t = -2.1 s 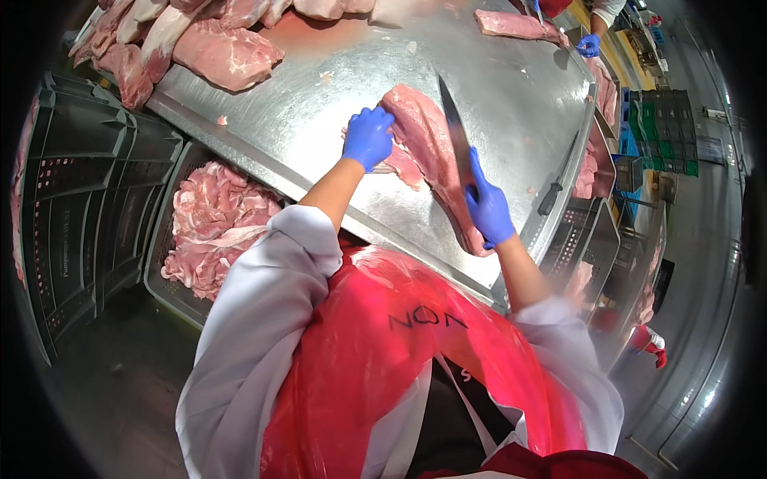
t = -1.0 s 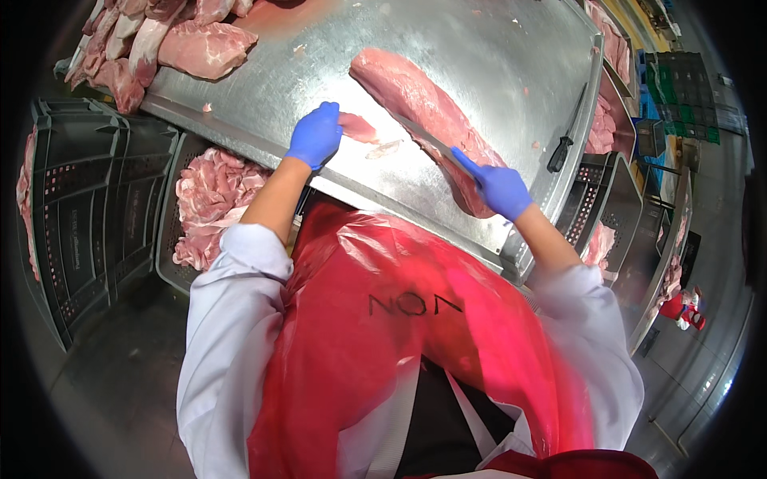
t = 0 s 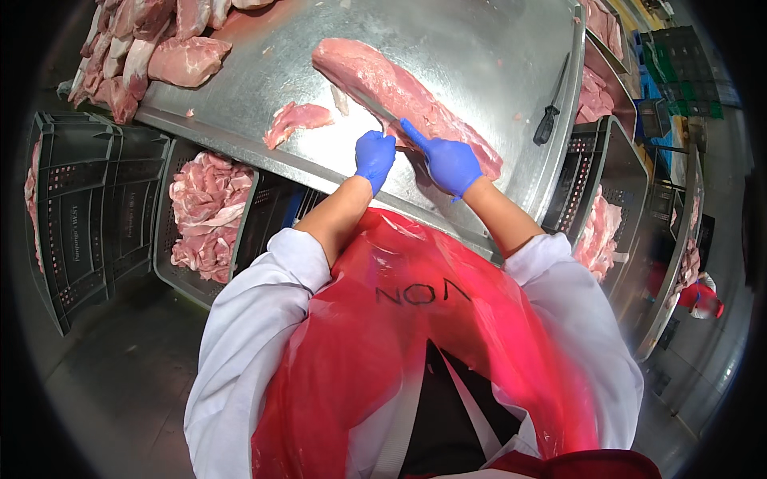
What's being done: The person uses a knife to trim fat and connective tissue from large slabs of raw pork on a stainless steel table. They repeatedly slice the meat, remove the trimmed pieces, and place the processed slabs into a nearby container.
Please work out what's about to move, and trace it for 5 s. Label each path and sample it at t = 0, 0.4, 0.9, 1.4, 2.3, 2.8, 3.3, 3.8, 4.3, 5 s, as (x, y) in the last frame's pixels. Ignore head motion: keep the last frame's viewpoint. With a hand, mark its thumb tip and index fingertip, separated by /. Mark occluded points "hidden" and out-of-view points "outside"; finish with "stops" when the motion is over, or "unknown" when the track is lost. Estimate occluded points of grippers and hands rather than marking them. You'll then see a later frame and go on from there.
large black-handled knife: (389, 119) (447, 167) (468, 196) (469, 209) (512, 230) (518, 247) (527, 231) (511, 216) (484, 143) (489, 132)
long pork loin slab: (410, 101) (410, 101) (410, 101) (410, 101) (403, 118) (436, 88) (370, 124) (382, 118) (380, 106) (383, 96)
flat pink meat trimming: (296, 120) (296, 120) (303, 118) (225, 139) hidden hidden hidden hidden hidden hidden
thin meat trimming: (393, 134) (394, 144) (308, 129) hidden hidden hidden hidden hidden hidden hidden
left hand: (392, 139)/(392, 144) (378, 145)/(377, 150) (308, 132)/(305, 132) (214, 151)/(211, 148) (415, 148)/(448, 117) (477, 95)/(478, 75) (333, 123)/(336, 101) (464, 159)/(465, 145) (468, 135)/(462, 132) (475, 127)/(470, 118)
right hand: (428, 157)/(409, 123) (480, 208)/(461, 174) (505, 243)/(491, 207) (466, 261)/(481, 226) (497, 246)/(530, 229) (497, 270)/(525, 253) (510, 252)/(542, 236) (500, 229)/(524, 210) (474, 157)/(496, 138) (479, 144)/(504, 126)

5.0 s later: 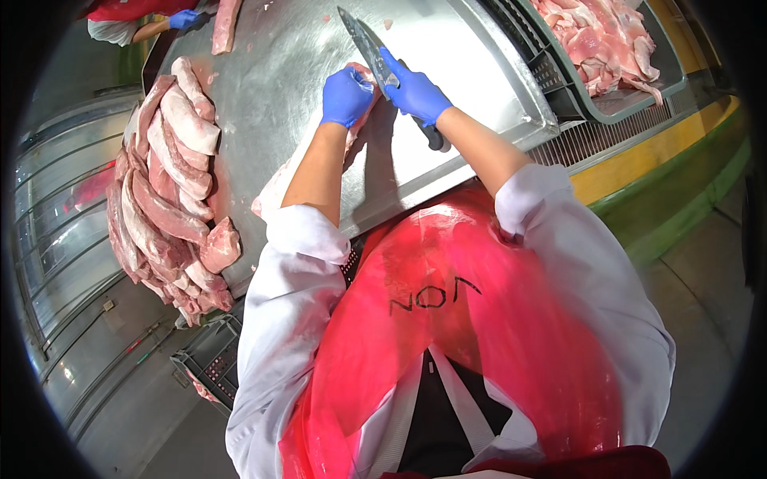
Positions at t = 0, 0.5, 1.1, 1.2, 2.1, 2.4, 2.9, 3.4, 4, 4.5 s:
large black-handled knife: (381, 69) (376, 79) (409, 125) (378, 100) (385, 96) (447, 105) (386, 140) (371, 149) (398, 160) (331, 135)
long pork loin slab: (314, 141) (310, 149) (309, 155) (309, 153) (316, 165) (324, 161) (323, 162) (329, 153) (315, 161) (315, 161)
long wide strip of pork fat: hidden hidden hidden hidden hidden hidden hidden hidden (281, 173) (314, 159)
left hand: (372, 79)/(365, 78) (364, 77)/(359, 84) (350, 80)/(348, 89) (353, 79)/(352, 87) (357, 116)/(356, 123) (374, 115)/(360, 115) (366, 119)/(361, 122) (328, 92)/(335, 99) (255, 171)/(248, 168) (311, 163)/(299, 153)
right hand: (388, 88)/(384, 49) (387, 97)/(372, 62) (421, 140)/(398, 103) (395, 116)/(372, 81) (399, 123)/(390, 82) (430, 112)/(432, 71) (402, 158)/(382, 120) (373, 155)/(359, 118) (426, 183)/(404, 148) (347, 152)/(330, 118)

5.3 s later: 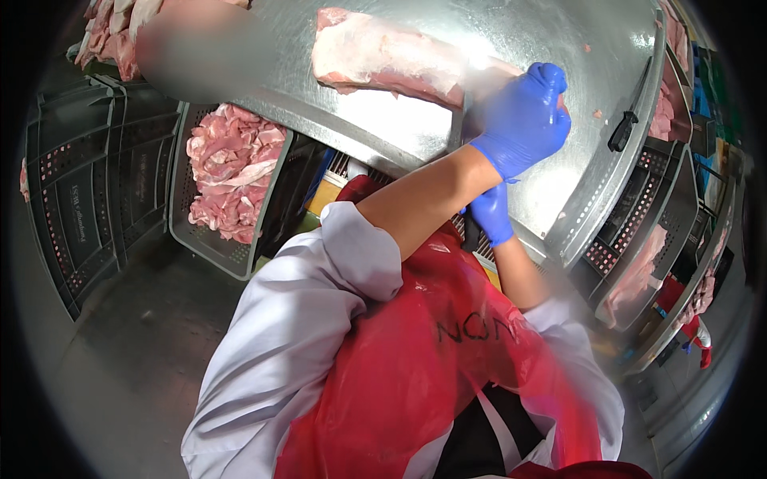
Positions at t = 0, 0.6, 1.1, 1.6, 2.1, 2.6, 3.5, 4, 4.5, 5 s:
large black-handled knife: (465, 138) (447, 121) (405, 85) (372, 97) (331, 57) (485, 107) (381, 98) (386, 30) (371, 102) (491, 133)
long wide strip of pork fat: (491, 81) (490, 73) (469, 31) outside (495, 13) (710, 292) hidden hidden hidden hidden
left hand: (560, 113)/(555, 88) (602, 95)/(599, 68) (655, 84)/(649, 48) unknown
right hand: (462, 161)/(466, 147) (456, 100)/(461, 75) (414, 85)/(411, 65) (376, 107)/(384, 91) (337, 93)/(343, 79) (513, 236)/(521, 205) (425, 118)/(388, 87) (395, 55)/(394, 5) (414, 131)/(378, 90) (487, 163)/(509, 121)

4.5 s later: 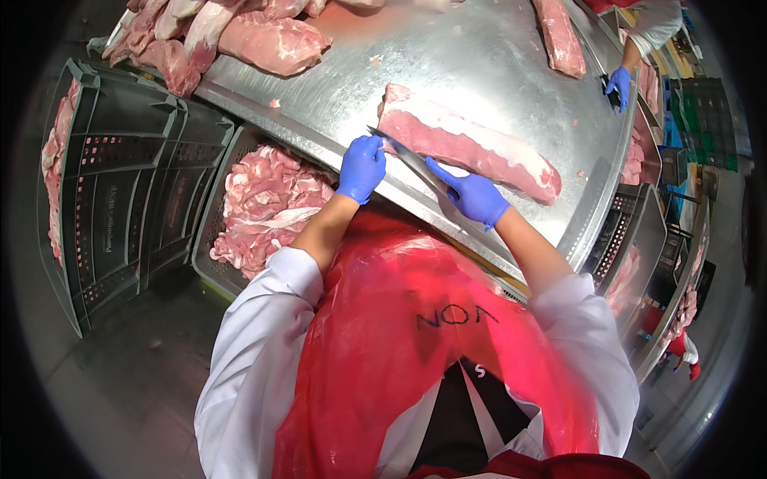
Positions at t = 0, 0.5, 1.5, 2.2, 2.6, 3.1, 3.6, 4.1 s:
large black-handled knife: (419, 168) (506, 193) (534, 201) (517, 198) (545, 245) (567, 201) (544, 153) (523, 190)
long pork loin slab: (470, 144) (470, 144) (474, 141) (473, 146) (477, 135) (485, 139) (479, 139) (479, 143)
left hand: (379, 149)/(379, 145) (290, 162)/(288, 156) (456, 159)/(471, 127) (458, 160)/(471, 135) (490, 164)/(503, 138) (548, 170)/(550, 154) (532, 139)/(518, 139) (534, 135)/(522, 127)
right hand: (451, 192)/(428, 159) (503, 215)/(519, 183) (526, 225)/(545, 201) (507, 223)/(525, 197) (527, 281)/(545, 257) (552, 220)/(577, 206) (538, 167)/(554, 145) (520, 201)/(532, 171)

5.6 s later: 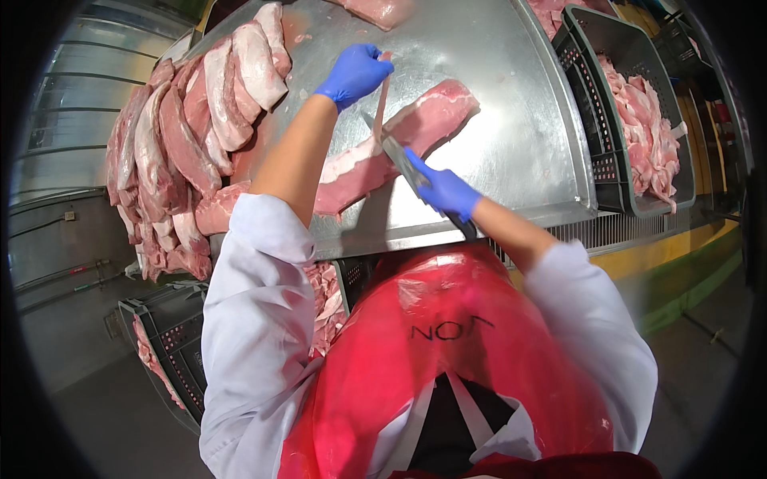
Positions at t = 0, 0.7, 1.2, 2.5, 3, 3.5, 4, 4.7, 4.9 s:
large black-handled knife: (407, 168) (385, 187) (347, 173) (443, 168) (532, 131) (535, 158) (560, 183) (621, 235) (623, 242)
long narrow strip of pork fat: (382, 102) (327, 104) (286, 126) hidden (428, 159) (435, 155) (502, 53) hidden hidden
small pink meat scrap: hidden hidden hidden hidden hidden (529, 127) (529, 127) (529, 127) (525, 146)
left hand: (391, 65)/(381, 70) (312, 50)/(309, 60) (258, 37)/(258, 62) unknown
right hand: (418, 185)/(408, 149) (395, 200)/(384, 164) (357, 192)/(352, 161) (450, 200)/(449, 164) (538, 151)/(546, 114) (550, 191)/(547, 154) (563, 211)/(571, 174) (606, 260)/(632, 240) (604, 270)/(631, 250)

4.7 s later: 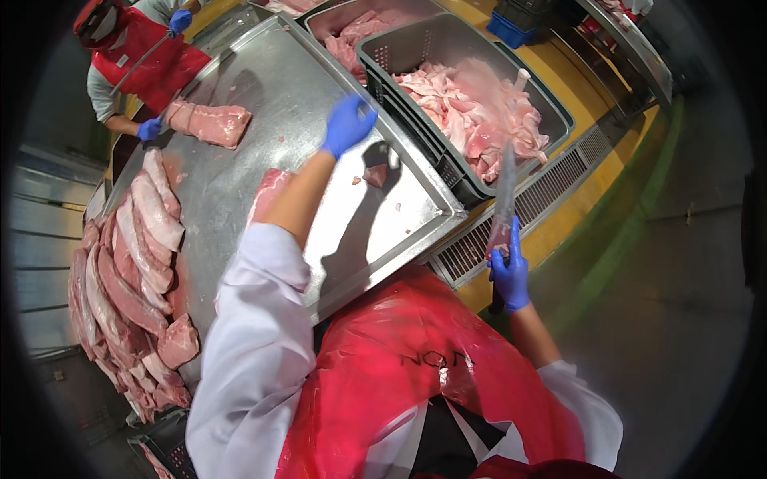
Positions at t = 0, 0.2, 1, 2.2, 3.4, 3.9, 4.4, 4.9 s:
large black-handled knife: (501, 222) (506, 227) (291, 185) (294, 194) (282, 237) (272, 243) (264, 225) (262, 239)
long pork loin slab: (266, 201) (266, 201) (266, 201) (270, 239) (257, 256) (247, 262) (254, 268) (246, 275)
small pink meat scrap: (375, 175) (378, 193) (241, 372) hidden hidden hidden hidden hidden
left hand: (375, 109)/(369, 96) (382, 199)/(380, 190) (248, 374)/(231, 367) (270, 203)/(267, 210) (255, 205)/(254, 215) (247, 210)/(250, 216) (257, 246)/(249, 239) (250, 242)/(247, 234)
right hand: (496, 252)/(515, 220) (499, 262)/(519, 229) (293, 192)/(284, 168) (303, 207)/(296, 175) (286, 242)/(278, 225) (271, 247)/(263, 227) (274, 235)/(262, 209) (272, 248)/(257, 229)

